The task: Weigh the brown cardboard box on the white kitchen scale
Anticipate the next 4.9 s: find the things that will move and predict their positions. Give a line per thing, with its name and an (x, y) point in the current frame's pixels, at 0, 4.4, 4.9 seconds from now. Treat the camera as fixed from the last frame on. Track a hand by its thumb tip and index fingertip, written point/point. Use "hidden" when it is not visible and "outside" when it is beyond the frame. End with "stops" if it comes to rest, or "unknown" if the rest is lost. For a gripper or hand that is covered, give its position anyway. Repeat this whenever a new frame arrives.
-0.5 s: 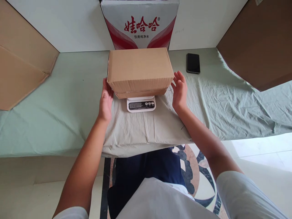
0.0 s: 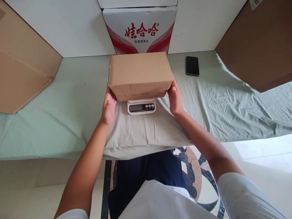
small brown cardboard box: (141, 75) (137, 60) (137, 60)
left hand: (109, 102)/(115, 82) (105, 64)/(124, 63) (106, 65)/(124, 63)

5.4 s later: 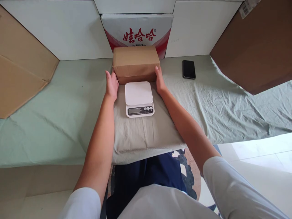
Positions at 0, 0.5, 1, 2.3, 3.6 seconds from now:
small brown cardboard box: (136, 64) (133, 57) (137, 80) stops
left hand: (104, 67)/(123, 67) (77, 75)/(114, 63) (93, 104)/(117, 85) (83, 104)/(104, 84) (91, 106)/(110, 84)

